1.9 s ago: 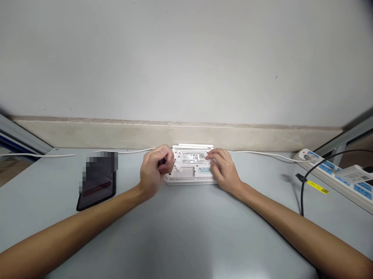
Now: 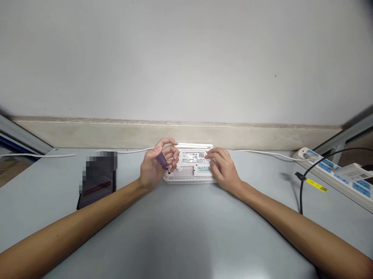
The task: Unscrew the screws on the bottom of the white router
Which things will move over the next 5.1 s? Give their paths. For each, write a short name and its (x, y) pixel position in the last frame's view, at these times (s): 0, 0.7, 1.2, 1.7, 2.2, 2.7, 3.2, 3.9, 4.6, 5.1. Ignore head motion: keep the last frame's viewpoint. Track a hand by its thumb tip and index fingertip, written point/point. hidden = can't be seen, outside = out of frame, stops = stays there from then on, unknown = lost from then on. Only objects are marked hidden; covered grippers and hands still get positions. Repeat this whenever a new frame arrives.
purple-handled screwdriver: (163, 161) (164, 161) (164, 159) (163, 158) (163, 156) (164, 157) (166, 154) (163, 154) (161, 155) (161, 158)
left hand: (163, 148)/(175, 146) (165, 146)/(170, 155) (168, 143)/(166, 162) (166, 144)/(166, 162) (167, 143)/(163, 161) (166, 144)/(168, 159) (166, 141)/(166, 160) (168, 142)/(160, 161) (168, 143)/(158, 162) (163, 144)/(165, 163)

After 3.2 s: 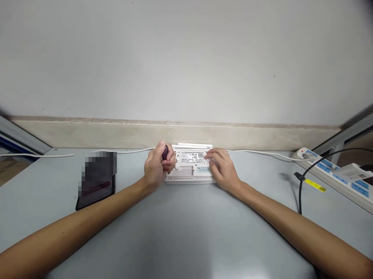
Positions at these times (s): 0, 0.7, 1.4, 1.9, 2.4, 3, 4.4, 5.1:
purple-handled screwdriver: (166, 154) (163, 154) (160, 156) (161, 158) (161, 157) (162, 158) (165, 138) (168, 140)
left hand: (165, 141)/(166, 160) (168, 143)/(159, 161) (167, 143)/(158, 162) (163, 144)/(164, 164) (165, 144)/(161, 165) (167, 146)/(162, 165) (167, 125)/(166, 143) (167, 127)/(171, 146)

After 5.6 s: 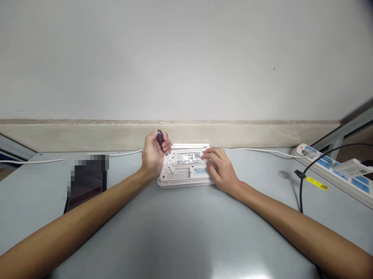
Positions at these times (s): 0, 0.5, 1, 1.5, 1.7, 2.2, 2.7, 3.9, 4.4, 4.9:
left hand: (157, 130)/(164, 142) (161, 131)/(166, 144) (159, 129)/(162, 137) (157, 129)/(162, 146) (160, 130)/(162, 139) (164, 133)/(161, 143) (163, 133)/(161, 144) (164, 138)/(156, 144) (162, 131)/(156, 145) (161, 132)/(167, 144)

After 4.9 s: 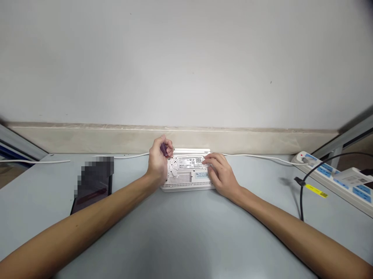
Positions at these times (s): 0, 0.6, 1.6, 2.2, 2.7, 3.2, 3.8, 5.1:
purple-handled screwdriver: (164, 150) (163, 147) (166, 153) (172, 152) (176, 151) (174, 144) (175, 149) (163, 160)
white router: (189, 170) (189, 170) (188, 171) (189, 170) (197, 170) stops
left hand: (166, 137)/(171, 148) (167, 138)/(162, 153) (164, 138)/(169, 146) (167, 140)/(171, 149) (175, 135)/(179, 147) (177, 135)/(177, 150) (176, 134)/(180, 143) (176, 151)/(176, 148)

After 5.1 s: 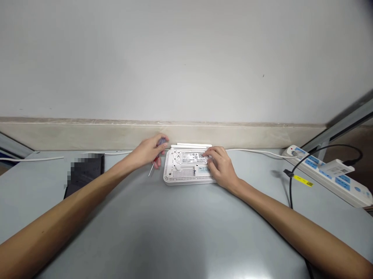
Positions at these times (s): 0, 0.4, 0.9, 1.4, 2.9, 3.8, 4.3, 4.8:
purple-handled screwdriver: (157, 156) (157, 171) (157, 169) (160, 173) (158, 172) (161, 160) (167, 142) (199, 152)
left hand: (171, 147)/(170, 144) (167, 155)/(166, 161) (169, 157)/(169, 159) (168, 162)/(170, 158) (167, 174)/(171, 163) (167, 164)/(168, 153) (169, 144)/(170, 140) (203, 153)/(203, 150)
right hand: (212, 161)/(203, 157) (212, 161)/(202, 158) (211, 161)/(203, 158) (212, 161)/(202, 158) (212, 161)/(203, 158) (212, 161)/(203, 158) (212, 158)/(204, 154) (211, 150)/(208, 150)

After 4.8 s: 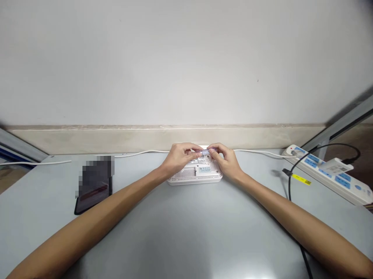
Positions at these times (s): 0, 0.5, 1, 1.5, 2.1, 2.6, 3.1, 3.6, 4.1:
purple-handled screwdriver: (200, 153) (206, 156) (206, 155) (208, 156) (208, 159) (208, 159) (216, 156) (231, 143) (213, 139)
left hand: (203, 154)/(204, 151) (202, 157)/(201, 153) (196, 153)/(199, 146) (199, 153)/(200, 150) (197, 156)/(201, 149) (198, 159)/(200, 149) (199, 155)/(200, 144) (204, 186)/(209, 156) (195, 186)/(204, 157)
right hand: (211, 151)/(208, 150) (211, 153)/(208, 154) (207, 158)/(206, 154) (206, 160)/(205, 155) (204, 163)/(201, 157) (204, 163)/(200, 157) (210, 155)/(207, 156) (222, 140)/(222, 149) (208, 139)/(213, 149)

